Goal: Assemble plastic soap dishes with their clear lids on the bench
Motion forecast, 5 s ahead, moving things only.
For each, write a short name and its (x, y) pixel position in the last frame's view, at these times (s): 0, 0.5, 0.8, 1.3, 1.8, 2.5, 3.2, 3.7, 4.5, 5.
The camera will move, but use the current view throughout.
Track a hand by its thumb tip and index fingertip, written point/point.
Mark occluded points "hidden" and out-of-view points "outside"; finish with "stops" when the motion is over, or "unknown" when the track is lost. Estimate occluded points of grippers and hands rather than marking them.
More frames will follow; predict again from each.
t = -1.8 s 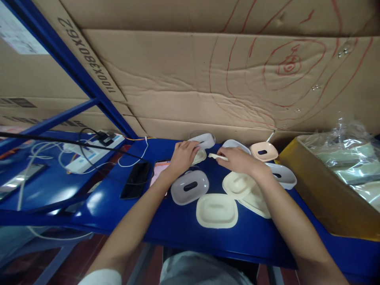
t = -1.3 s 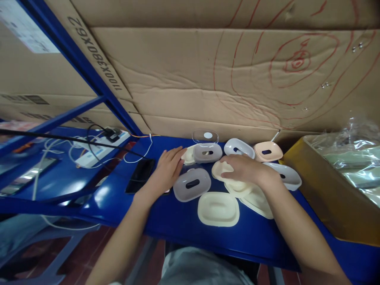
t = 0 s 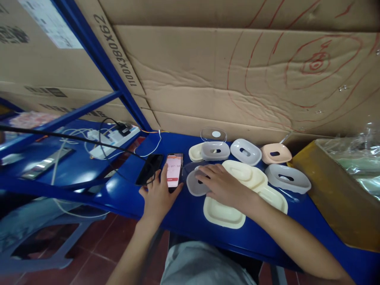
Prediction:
gray slotted soap dish tray: (201, 181) (204, 173) (203, 170) (206, 172) (203, 176) (215, 146) stops
cream soap dish base: (224, 211) (224, 211) (224, 211) (224, 211) (224, 211) (224, 211) (222, 212) (218, 192) stops
left hand: (178, 182)/(166, 164) (172, 180)/(166, 164) (197, 191)/(197, 173) (202, 191)/(202, 182) (197, 186)/(197, 184) (207, 154)/(208, 150) (224, 229)/(239, 202) (219, 180)/(225, 170) (213, 169)/(215, 151) (208, 162)/(206, 145)
right hand: (208, 194)/(195, 178) (219, 177)/(204, 177) (217, 172)/(206, 175) (244, 197)/(236, 189) (252, 192)/(239, 188) (263, 185)/(254, 182) (253, 185)/(247, 180) (229, 209)/(225, 196) (243, 191)/(237, 182) (244, 192)/(238, 183)

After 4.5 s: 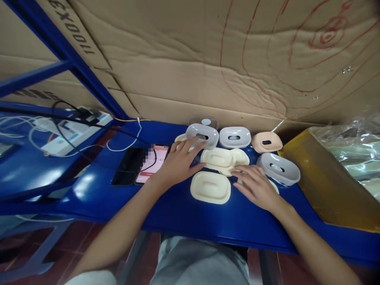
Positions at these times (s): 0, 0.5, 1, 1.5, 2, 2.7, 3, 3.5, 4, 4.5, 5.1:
gray slotted soap dish tray: (202, 135) (202, 135) (202, 135) (204, 137) (217, 193) stops
cream soap dish base: (211, 188) (211, 188) (212, 194) (212, 193) (214, 201) hidden hidden hidden hidden hidden hidden
clear lid with round sticker: (183, 167) (183, 167) (183, 167) (183, 167) (183, 167) (183, 167) (183, 167) (183, 167) (184, 166) (215, 189) (216, 188)
left hand: (204, 162)/(206, 142) (198, 155)/(195, 135) (211, 195)/(217, 177) (199, 149)/(208, 124) (212, 210)/(216, 172) (200, 209)/(205, 181) (200, 206)/(205, 190) (190, 194)/(200, 182) (184, 177)/(186, 154) (212, 207)/(219, 181) (214, 210)/(221, 182)
right hand: (236, 184)/(231, 174) (237, 184)/(231, 176) (221, 210)/(218, 201) (231, 194)/(226, 184) (227, 211)/(221, 191) (227, 205)/(220, 192) (229, 205)/(220, 194) (226, 210)/(219, 192) (230, 201)/(223, 184) (230, 208)/(223, 187) (229, 205)/(219, 189)

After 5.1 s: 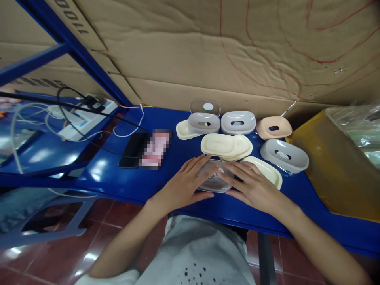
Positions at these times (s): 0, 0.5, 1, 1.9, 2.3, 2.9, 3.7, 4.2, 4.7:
gray slotted soap dish tray: (213, 177) (213, 178) (214, 178) (185, 122) (165, 111) (162, 116) stops
gray slotted soap dish tray: (204, 123) (204, 123) (204, 123) (204, 123) (204, 123) (204, 123) (204, 123) (204, 123) (205, 137)
cream soap dish base: (218, 144) (218, 144) (218, 144) (218, 144) (218, 144) (218, 144) (207, 155) (205, 175) (207, 179)
clear lid with round sticker: (214, 173) (215, 174) (214, 174) (184, 118) (165, 107) (162, 113) stops
left hand: (213, 193)/(220, 167) (209, 194)/(219, 168) (204, 191)/(221, 162) (183, 139)/(175, 104) (169, 122)/(161, 97) (194, 133)/(197, 121) (209, 154)/(210, 144) (205, 185)/(215, 161) unknown
right hand: (228, 190)/(218, 174) (229, 189)/(223, 170) (231, 186)/(225, 169) (233, 183)/(229, 162) (232, 182)/(226, 162) (232, 177)/(225, 160) (233, 175)/(226, 163) stops

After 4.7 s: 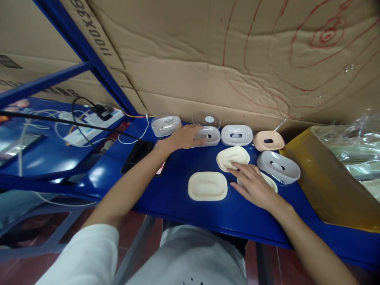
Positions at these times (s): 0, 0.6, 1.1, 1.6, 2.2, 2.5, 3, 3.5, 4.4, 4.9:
gray slotted soap dish tray: (206, 146) (206, 165) (210, 184) (208, 185) (210, 180) stops
clear lid with round sticker: (207, 120) (207, 120) (207, 120) (207, 120) (207, 121) (205, 125) (203, 133) (209, 143) (212, 179) (213, 179)
right hand: (233, 183)/(227, 170) (231, 187)/(226, 168) (224, 197)/(217, 184) (225, 196)/(214, 188) (227, 191)/(220, 176) (228, 191)/(221, 177) (228, 190)/(222, 177) (228, 190)/(223, 171) (225, 193)/(219, 174) (224, 193)/(219, 173)

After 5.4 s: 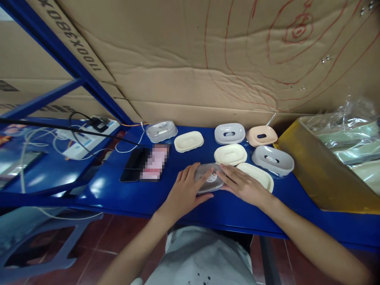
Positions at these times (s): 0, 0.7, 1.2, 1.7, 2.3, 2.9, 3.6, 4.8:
gray slotted soap dish tray: (208, 179) (210, 184) (209, 186) (209, 185) (207, 183) (198, 145) (196, 135) (191, 133)
clear lid with round sticker: (210, 177) (210, 178) (210, 182) (210, 182) (207, 180) (198, 142) (196, 131) (191, 129)
left hand: (210, 192)/(213, 169) (211, 196)/(210, 168) (209, 201)/(212, 177) (207, 199)/(212, 178) (204, 196)/(210, 176) (195, 156)/(195, 138) (194, 141)/(193, 128) (193, 143)/(191, 124)
right hand: (222, 187)/(217, 171) (223, 188)/(215, 170) (220, 198)/(215, 176) (219, 197)/(211, 178) (219, 193)/(211, 174) (224, 188)/(217, 169) (224, 187)/(217, 169) (224, 186)/(217, 172)

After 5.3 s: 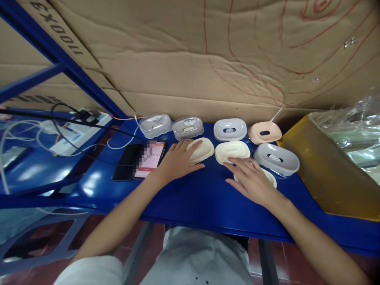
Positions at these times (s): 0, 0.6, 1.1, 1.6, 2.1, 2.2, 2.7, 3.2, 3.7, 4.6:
cream soap dish base: (198, 150) (194, 149) (193, 150) (208, 169) (203, 182) (201, 182) (202, 185) hidden hidden hidden
gray slotted soap dish tray: (276, 159) (276, 159) (271, 158) (271, 158) (212, 184) (211, 181) (210, 180) (208, 182) (207, 179) (207, 176)
left hand: (202, 162)/(201, 141) (192, 161)/(193, 142) (190, 162)/(191, 143) (199, 183)/(209, 157) (198, 199)/(212, 162) (196, 198)/(210, 160) (195, 196)/(213, 161) (196, 195)/(213, 167) (197, 191)/(213, 164) (199, 188)/(209, 159)
right hand: (228, 179)/(223, 164) (239, 171)/(235, 159) (266, 167)/(268, 148) (266, 165)/(271, 147) (212, 202)/(211, 170) (211, 198)/(211, 168) (214, 196)/(209, 176) (214, 200)/(204, 184) (217, 197)/(205, 180) (263, 171)/(265, 153)

